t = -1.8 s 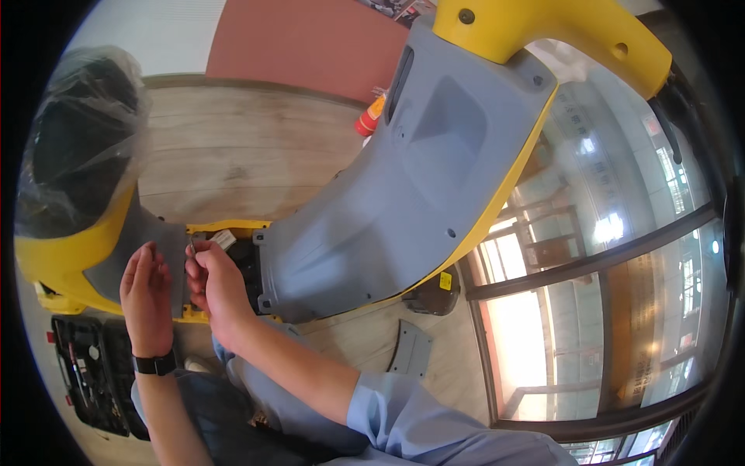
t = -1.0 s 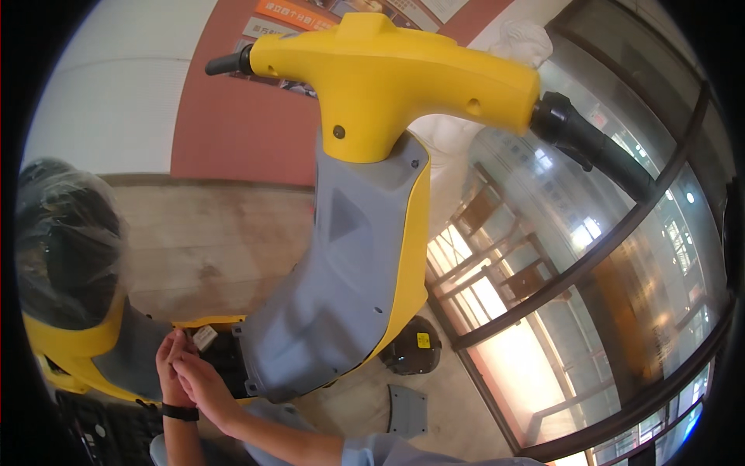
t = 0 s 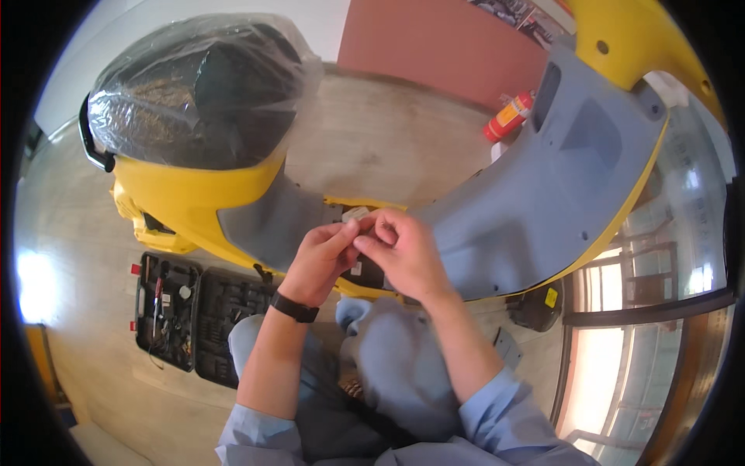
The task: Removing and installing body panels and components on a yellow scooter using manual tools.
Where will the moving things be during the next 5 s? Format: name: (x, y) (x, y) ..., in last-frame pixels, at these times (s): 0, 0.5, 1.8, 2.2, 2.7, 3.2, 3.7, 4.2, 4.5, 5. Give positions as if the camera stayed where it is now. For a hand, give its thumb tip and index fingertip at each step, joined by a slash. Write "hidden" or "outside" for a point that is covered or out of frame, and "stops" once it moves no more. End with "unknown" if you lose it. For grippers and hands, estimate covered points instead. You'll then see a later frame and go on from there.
small dark screw: (356, 234) (398, 249) hidden hidden hidden hidden (408, 291) stops
left hand: (351, 218)/(367, 233) (290, 281)/(282, 273) (302, 285)/(294, 270) unknown
right hand: (360, 238)/(373, 235) (399, 255)/(411, 251) (401, 302)/(401, 301) (401, 302)/(403, 302) (402, 299)/(408, 297) (398, 302)/(410, 295) (415, 294)/(410, 287) stops

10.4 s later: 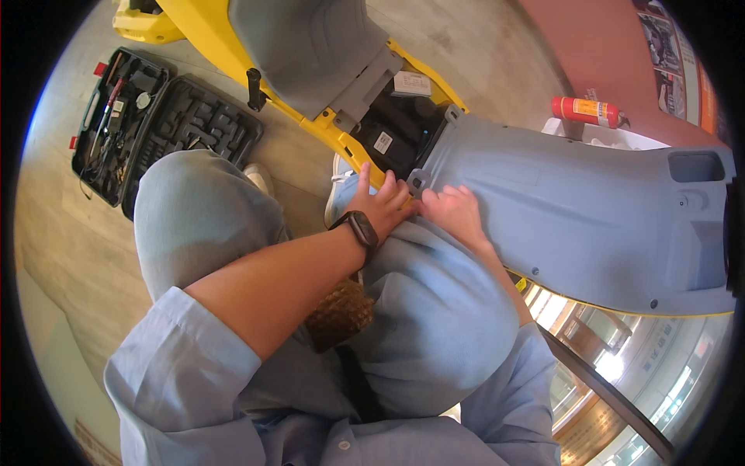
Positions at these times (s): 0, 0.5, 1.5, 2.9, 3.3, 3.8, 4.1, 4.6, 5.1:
left hand: (392, 219)/(415, 202) (391, 220)/(412, 203) (393, 221)/(415, 204) (377, 223)/(411, 207) (369, 236)/(395, 205) (374, 250)/(385, 219) (376, 250)/(386, 219) (371, 253)/(387, 219) (379, 249)/(387, 221)

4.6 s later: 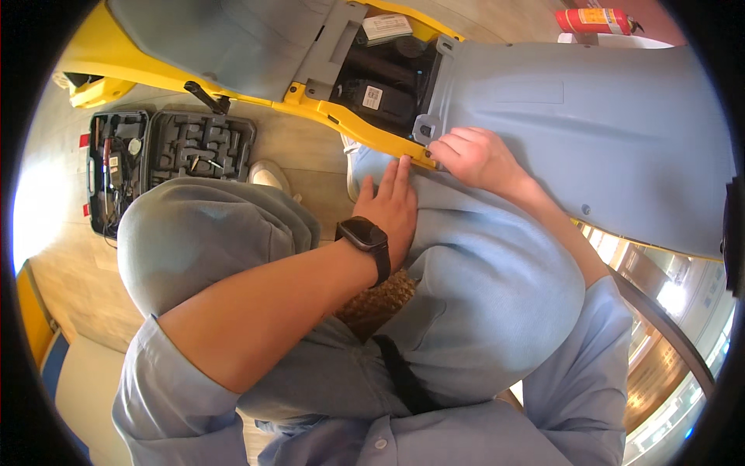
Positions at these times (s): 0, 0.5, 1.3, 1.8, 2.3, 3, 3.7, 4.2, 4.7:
thin metal hex key: hidden hidden hidden (537, 239) (587, 235) (576, 202) (560, 188) (546, 183) hidden
left hand: (394, 222)/(403, 180) (402, 216)/(403, 182) (399, 222)/(404, 181) (361, 154)/(369, 142) (342, 142)/(352, 129) (413, 97)/(416, 83) (506, 184)/(478, 146) (497, 171)/(478, 134) (497, 173)/(478, 127)
right hand: (442, 156)/(450, 157) (436, 157)/(449, 154) (435, 158)/(448, 157) (525, 222)/(538, 235) (570, 212)/(579, 225) (555, 190)/(566, 188) (563, 185)/(548, 171) (536, 170)/(536, 169) (531, 164)/(533, 170)

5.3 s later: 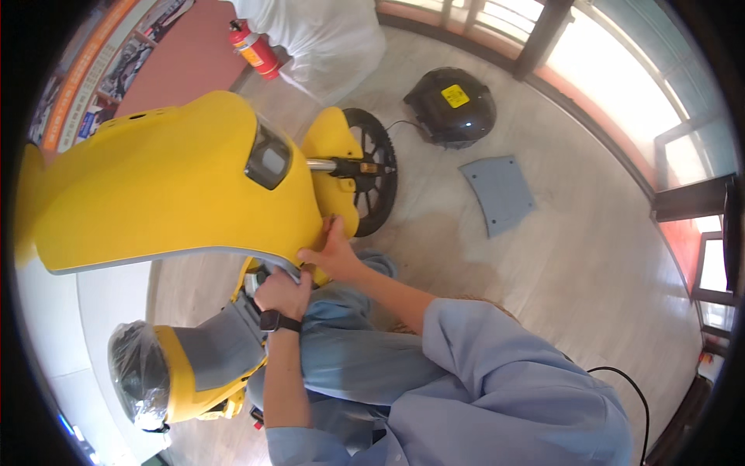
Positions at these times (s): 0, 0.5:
left hand: (309, 267)/(284, 278) (331, 252)/(311, 268)
right hand: (297, 254)/(326, 223) (334, 224)/(343, 201)

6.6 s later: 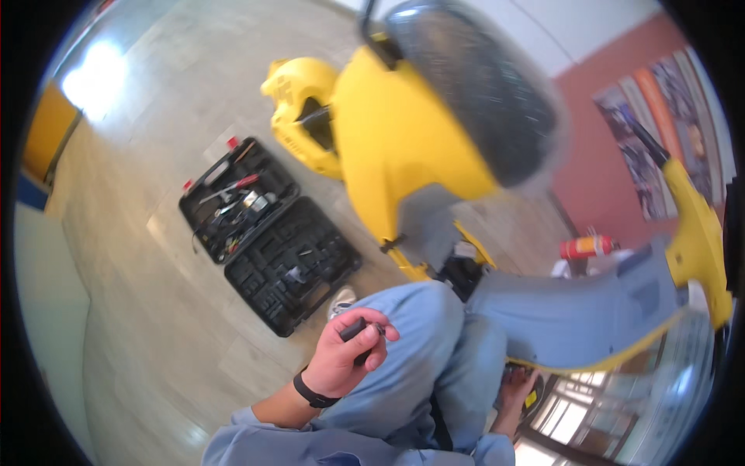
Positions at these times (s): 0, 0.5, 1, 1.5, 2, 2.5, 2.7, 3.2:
black-handled screwdriver: (356, 334) (502, 397) (524, 420) (498, 368) (498, 360) (482, 359) (489, 358) (502, 343)
left hand: (369, 329)/(378, 319) (520, 374)/(521, 375) (540, 405)/(541, 406) (516, 354)/(513, 358) (496, 354)/(499, 345) (485, 352)/(490, 340) (522, 327)/(534, 294) (543, 345)/(545, 319)
right hand: (541, 371)/(525, 363) (524, 402)/(540, 410) (539, 419)/(544, 425) (505, 392)/(502, 399) (499, 371)/(496, 373) (490, 357)/(487, 356) (494, 357)/(492, 356) (513, 345)/(509, 345)

